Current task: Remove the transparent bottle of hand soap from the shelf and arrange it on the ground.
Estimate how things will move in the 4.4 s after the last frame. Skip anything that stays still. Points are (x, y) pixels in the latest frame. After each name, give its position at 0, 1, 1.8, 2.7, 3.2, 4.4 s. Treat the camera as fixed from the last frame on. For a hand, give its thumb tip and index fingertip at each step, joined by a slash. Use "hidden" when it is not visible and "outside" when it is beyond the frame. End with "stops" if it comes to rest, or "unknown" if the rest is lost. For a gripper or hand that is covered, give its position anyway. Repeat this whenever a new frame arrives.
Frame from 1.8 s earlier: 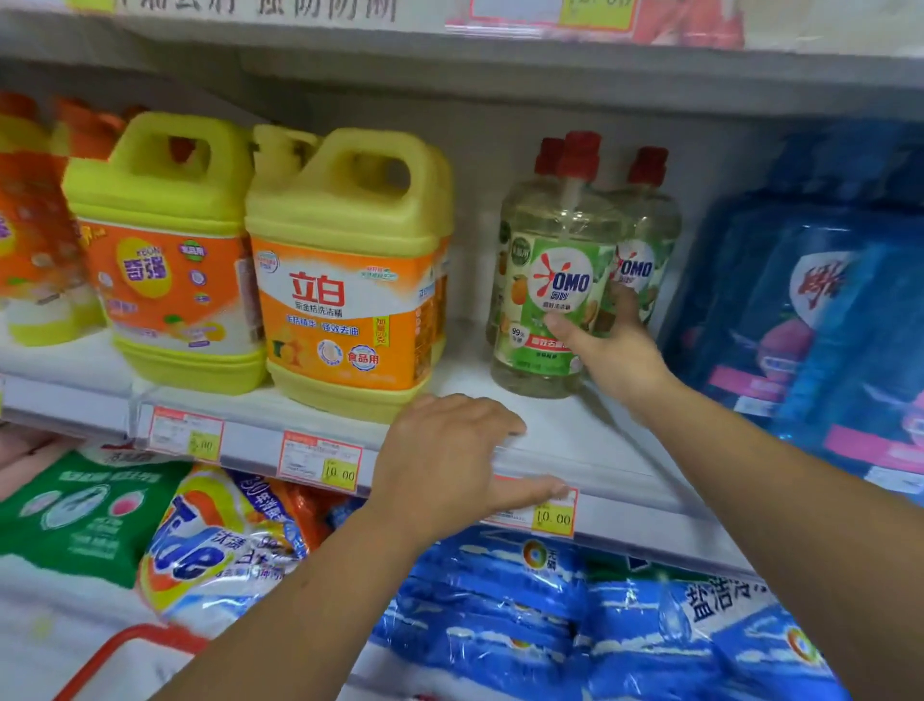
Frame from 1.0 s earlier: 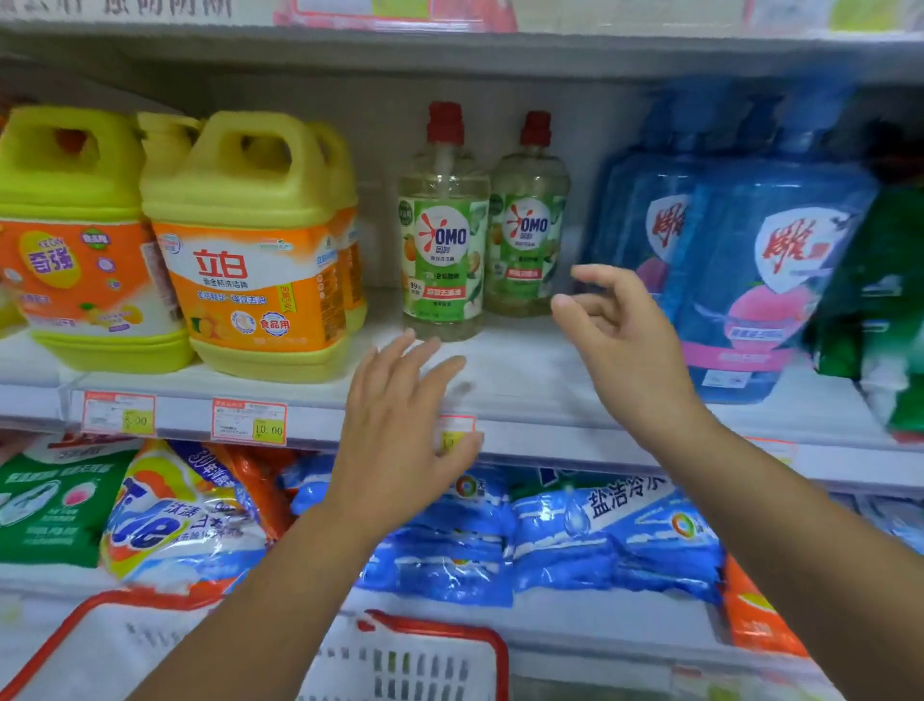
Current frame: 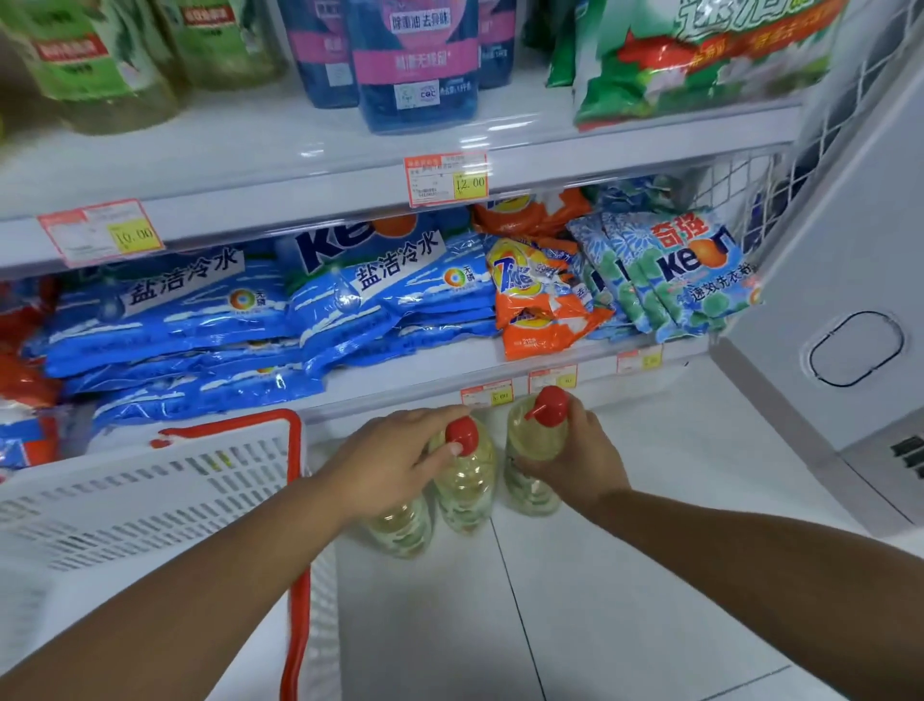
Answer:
clear OMO soap bottle with red pump: (539, 451) outside outside outside stops
clear OMO soap bottle with red pump: (463, 474) (463, 474) (463, 474) (463, 474) (460, 471) outside
left hand: (459, 443)/(473, 400) (165, 174)/(31, 2) (98, 196)/(79, 162) (279, 325)/(286, 273) (375, 461)/(384, 437) (95, 184)/outside
right hand: (511, 457)/(546, 398) (59, 102)/outside outside (384, 193)/(378, 166) (426, 501)/(464, 413) outside

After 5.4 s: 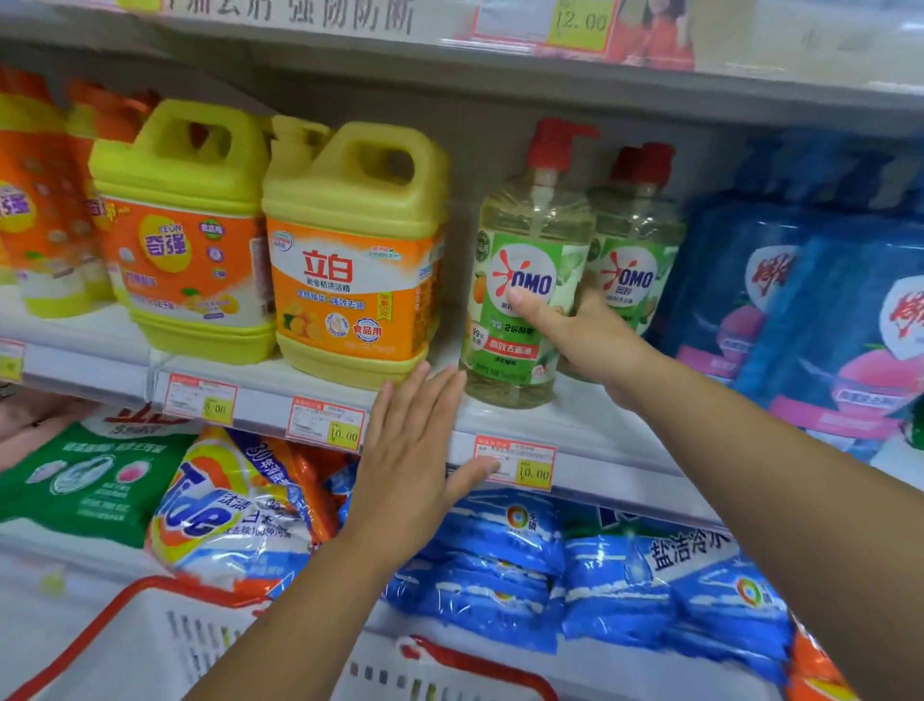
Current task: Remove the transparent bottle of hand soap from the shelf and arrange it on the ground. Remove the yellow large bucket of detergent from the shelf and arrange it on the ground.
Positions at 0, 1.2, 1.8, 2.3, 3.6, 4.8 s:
clear OMO soap bottle with red pump: hidden outside (808, 524) (737, 294) (642, 302) (642, 302)
yellow Liby detergent jug with yellow pump: (351, 260) (351, 260) (351, 260) (351, 260) (372, 273) (669, 614)
left hand: (496, 450)/(458, 371) outside (764, 672)/(730, 538) (554, 457)/(520, 393) (337, 349)/(272, 269) outside/(567, 615)
right hand: (506, 297)/(541, 277) outside (763, 625)/(781, 451) (696, 367)/(739, 257) (367, 204)/(423, 130) (839, 671)/(820, 529)

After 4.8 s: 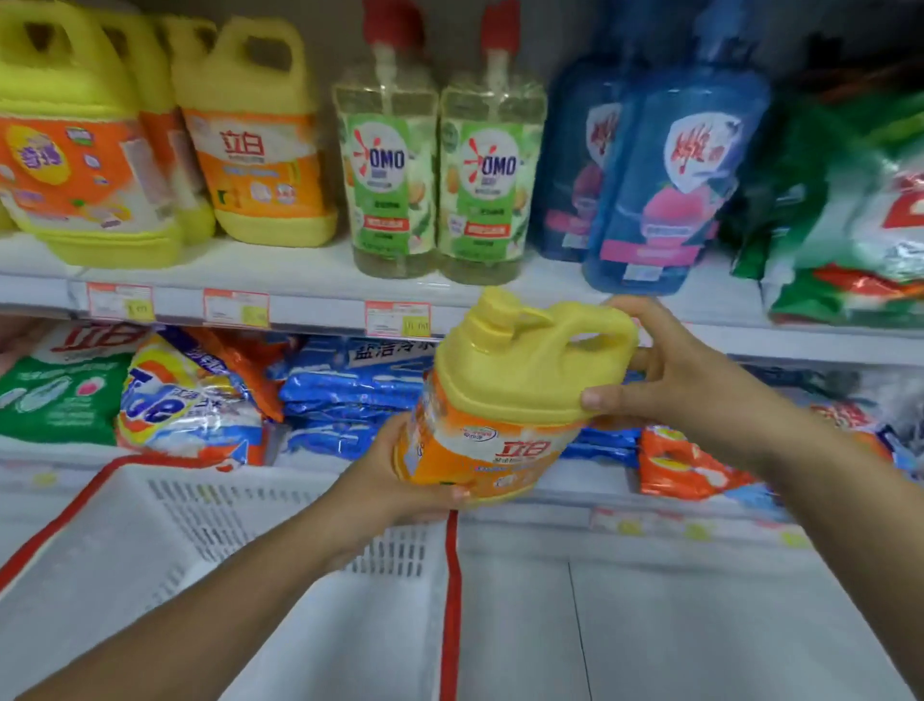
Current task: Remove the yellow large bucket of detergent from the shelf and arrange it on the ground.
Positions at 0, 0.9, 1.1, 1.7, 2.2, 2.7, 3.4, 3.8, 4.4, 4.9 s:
yellow Liby detergent jug with yellow pump: (505, 402) (548, 464) (546, 470) (548, 461) (578, 538) (538, 587) stops
yellow Liby detergent jug with yellow pump: (257, 140) (257, 140) (257, 140) (257, 140) (257, 140) (257, 140) (257, 140) (214, 121) (164, 119) (176, 122)
left hand: (472, 503)/(444, 420) (517, 569)/(478, 423) (516, 578)/(474, 421) (516, 556)/(498, 468) (521, 577)/(514, 493) (489, 568)/(487, 495) (301, 322)/(279, 269) (245, 294)/(234, 259) (238, 292)/(235, 267) (266, 327)/(268, 254)
right hand: (581, 401)/(581, 317) (661, 433)/(628, 373) (646, 440)/(617, 374) (647, 388)/(637, 381) (608, 494)/(629, 482) (556, 562)/(581, 553) (358, 302)/(357, 293) (256, 175)/(306, 140) (215, 178)/(277, 123) (285, 260)/(338, 162)

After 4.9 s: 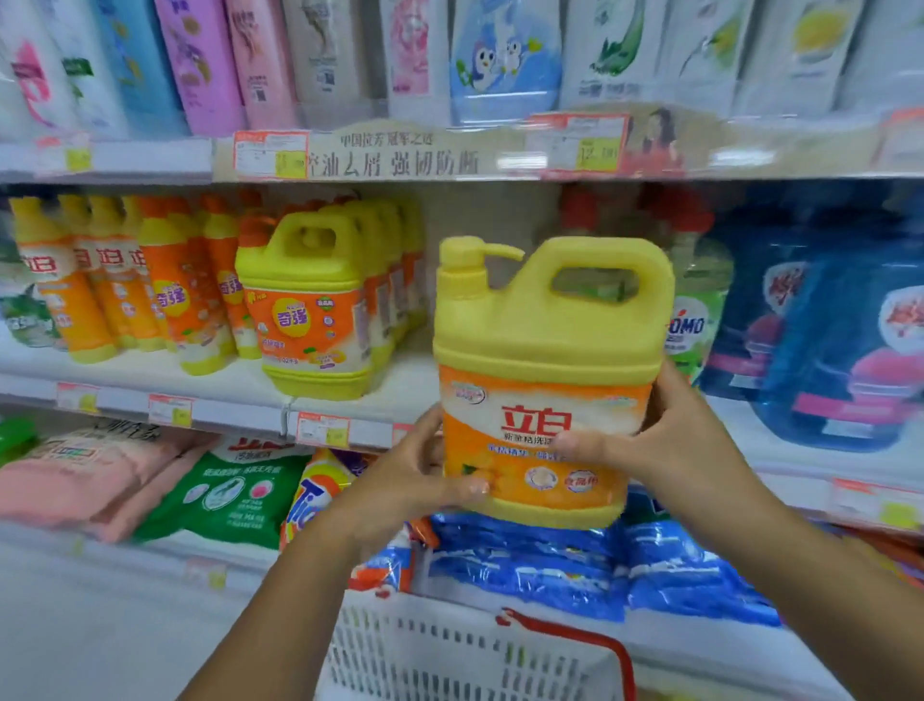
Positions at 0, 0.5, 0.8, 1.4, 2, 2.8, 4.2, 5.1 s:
yellow Liby detergent jug with yellow pump: (546, 383) (804, 610) (853, 673) outside (688, 599) (444, 315) (455, 310) (455, 310)
left hand: (499, 496)/(474, 408) outside/(678, 594) outside/(737, 627) outside/(701, 617) outside/(599, 578) (428, 380)/(410, 331) (482, 452)/(475, 398) outside/(702, 643)
right hand: (556, 456)/(583, 354) outside/(850, 484) (905, 551)/(903, 540) outside/(918, 601) (788, 539)/(756, 482) (427, 383)/(479, 312) (505, 392)/(510, 339) outside

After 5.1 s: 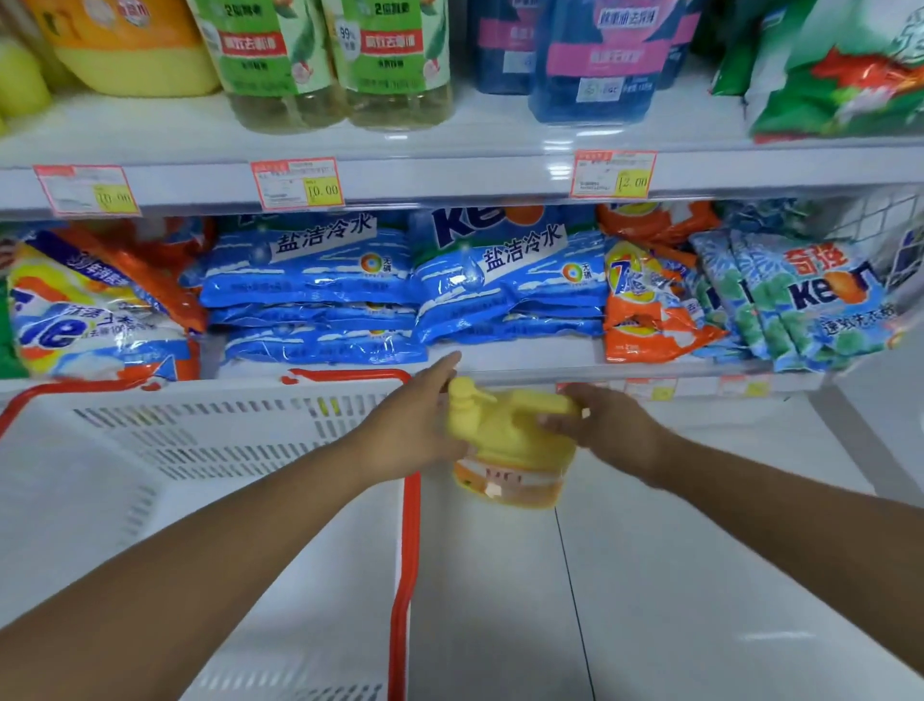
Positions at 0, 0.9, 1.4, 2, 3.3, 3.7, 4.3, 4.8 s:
yellow Liby detergent jug with yellow pump: (513, 445) (126, 57) outside outside outside stops
left hand: (480, 454)/(467, 351) (76, 186)/outside outside (41, 36)/outside outside outside outside outside
right hand: (534, 417)/(548, 415) (83, 170)/outside (12, 19)/outside outside outside outside outside outside

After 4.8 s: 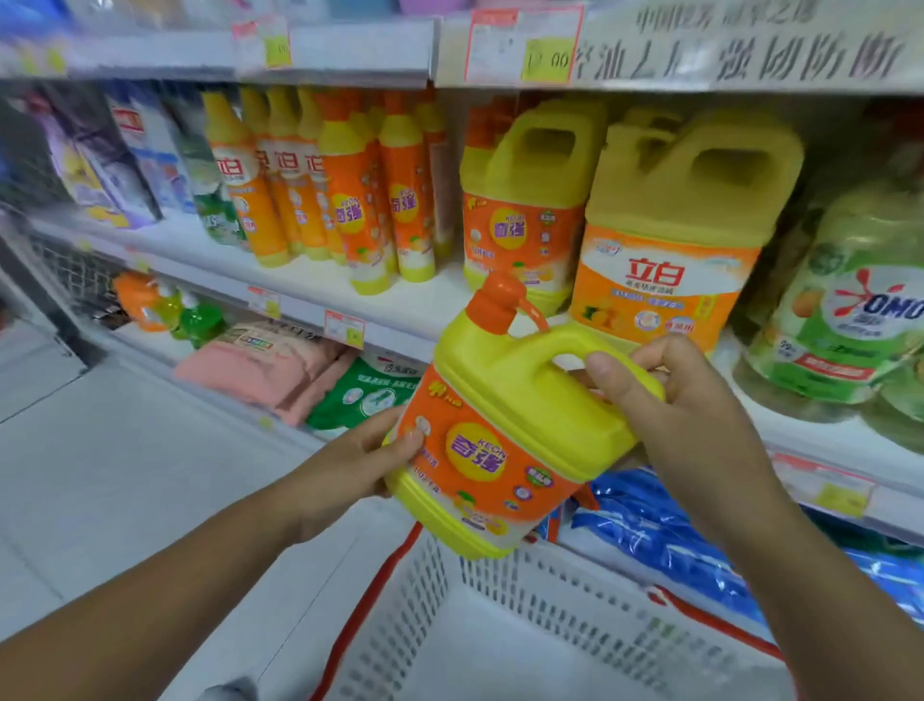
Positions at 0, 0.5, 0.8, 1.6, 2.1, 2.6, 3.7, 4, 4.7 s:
yellow Keon detergent jug with orange pump: (513, 426) (356, 427) (331, 488) (360, 525) (365, 519) stops
yellow Keon detergent jug with orange pump: (527, 210) (527, 210) (527, 210) (527, 210) (527, 210) (533, 237) (405, 283) (329, 402) (262, 475)
left hand: (432, 437)/(449, 424) (295, 448)/(342, 420) (296, 521)/(315, 481) (320, 544)/(337, 508) (375, 310)/(394, 285) (498, 293)/(494, 240) (366, 359)/(347, 262) (250, 463)/(286, 361) (154, 567)/(235, 438)
right hand: (591, 353)/(612, 375) (364, 403)/(375, 400) (312, 464)/(333, 465) (367, 513)/(376, 497) (490, 293)/(493, 261) (491, 258)/(569, 204) (299, 128)/(432, 159) (341, 342)/(333, 346) (226, 456)/(233, 389)

